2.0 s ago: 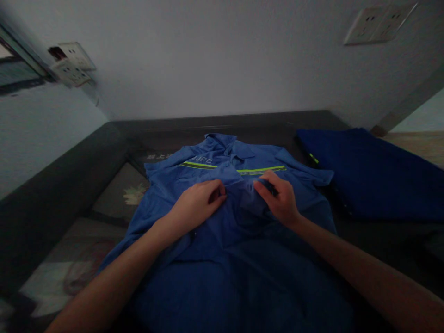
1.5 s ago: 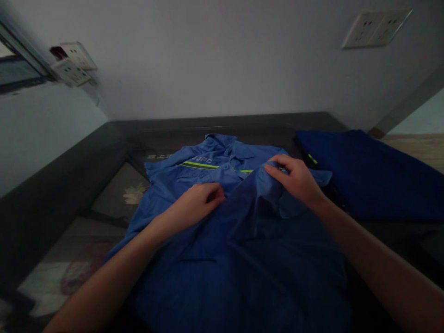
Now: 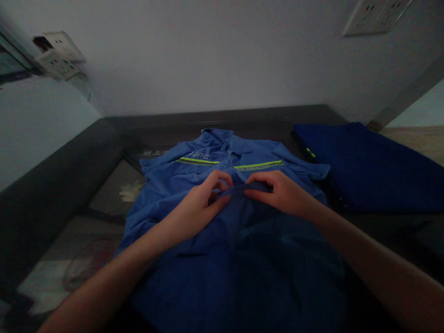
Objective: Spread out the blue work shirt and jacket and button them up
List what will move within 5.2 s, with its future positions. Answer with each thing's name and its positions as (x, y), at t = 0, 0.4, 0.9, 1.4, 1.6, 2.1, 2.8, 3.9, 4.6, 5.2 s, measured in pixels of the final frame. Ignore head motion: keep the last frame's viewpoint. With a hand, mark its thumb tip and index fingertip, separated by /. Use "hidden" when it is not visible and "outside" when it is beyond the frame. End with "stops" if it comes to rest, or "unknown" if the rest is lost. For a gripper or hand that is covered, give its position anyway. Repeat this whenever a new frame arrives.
left hand: (229, 198)/(233, 188) (234, 202)/(234, 204) (234, 197)/(232, 203) (234, 203)/(233, 207) (234, 202)/(234, 205) (231, 200)/(231, 205) (234, 201)/(232, 204) (229, 199)/(235, 190) (228, 196)/(225, 200) (235, 201)/(234, 205)
right hand: (243, 193)/(244, 194) (238, 200)/(239, 201) (239, 200)/(238, 202) (237, 196)/(244, 203) (238, 196)/(241, 202) (237, 203)/(240, 207) (238, 196)/(244, 205) (243, 192)/(244, 199) (272, 176)/(271, 168) (236, 220)/(246, 218)

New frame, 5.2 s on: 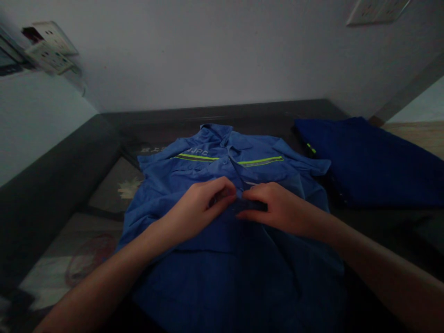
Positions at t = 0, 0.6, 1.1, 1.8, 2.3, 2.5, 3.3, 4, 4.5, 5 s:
left hand: (234, 197)/(233, 201) (232, 200)/(227, 209) (230, 203)/(225, 209) (229, 198)/(217, 209) (232, 201)/(226, 208) (230, 202)/(224, 207) (232, 197)/(229, 203) (231, 198)/(221, 208) (232, 196)/(228, 204) (238, 200)/(231, 193)
right hand: (235, 216)/(246, 214) (239, 202)/(247, 211) (236, 210)/(244, 219) (238, 204)/(246, 213) (237, 207)/(245, 217) (237, 208)/(243, 217) (237, 201)/(249, 213) (236, 195)/(249, 206) (237, 196)/(244, 209) (240, 197)/(247, 210)

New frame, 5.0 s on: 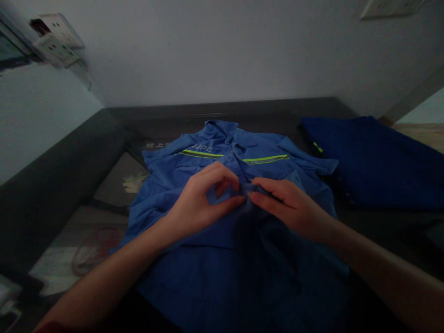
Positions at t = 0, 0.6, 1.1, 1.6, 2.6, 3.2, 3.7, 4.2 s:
light blue work shirt: (234, 220) (239, 217) (245, 212) (249, 214) (255, 217) (165, 205) (41, 165) (118, 200)
left hand: (244, 197)/(237, 190) (237, 223)/(245, 189) (202, 160)/(202, 151) unknown
right hand: (246, 194)/(253, 207) (315, 144)/(315, 171) unknown

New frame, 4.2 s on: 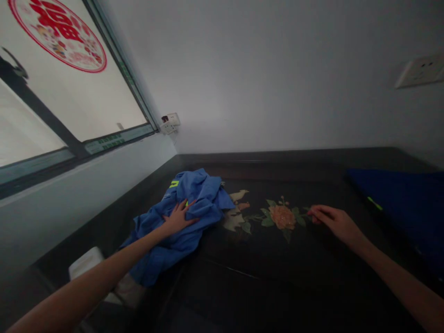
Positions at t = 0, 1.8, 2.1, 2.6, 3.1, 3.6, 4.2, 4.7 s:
light blue work shirt: (177, 222) (168, 207) stops
dark blue work jacket: (409, 208) (409, 208) (409, 208) outside (286, 223) (283, 236) (277, 238) (262, 236)
left hand: (195, 218)/(194, 203) (244, 196)/(247, 185) (262, 213)/(269, 213) (262, 217)/(270, 218) (236, 188)/(236, 181) (243, 196)/(240, 187) (261, 243)/(272, 239) outside

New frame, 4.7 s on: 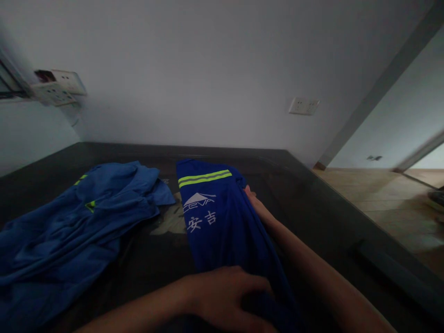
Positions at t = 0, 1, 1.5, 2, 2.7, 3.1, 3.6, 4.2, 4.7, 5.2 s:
dark blue work jacket: (225, 231) (218, 236) (222, 197) (220, 208) (222, 206) (220, 207) (233, 252) (226, 247) (230, 255) (227, 254)
left hand: outside/(277, 305) (210, 202)/(215, 196) unknown

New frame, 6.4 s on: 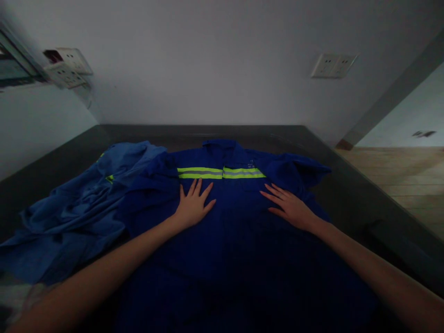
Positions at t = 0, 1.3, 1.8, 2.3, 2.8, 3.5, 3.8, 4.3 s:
dark blue work jacket: (232, 231) (222, 219) (235, 201) (233, 218) (231, 221) (229, 204) (226, 206) (228, 208)
left hand: (215, 200)/(213, 184) (188, 231)/(200, 210) (206, 195)/(213, 181) (151, 279)/(154, 283) (200, 217)/(203, 219) (234, 172)/(231, 169) (231, 175)/(232, 172) (230, 173)/(234, 166)
right hand: (268, 210)/(261, 193) (240, 260)/(229, 230) (250, 212)/(246, 199) outside (257, 220)/(249, 208) (241, 247)/(231, 219) (239, 214)/(232, 209) (239, 168)/(238, 165)

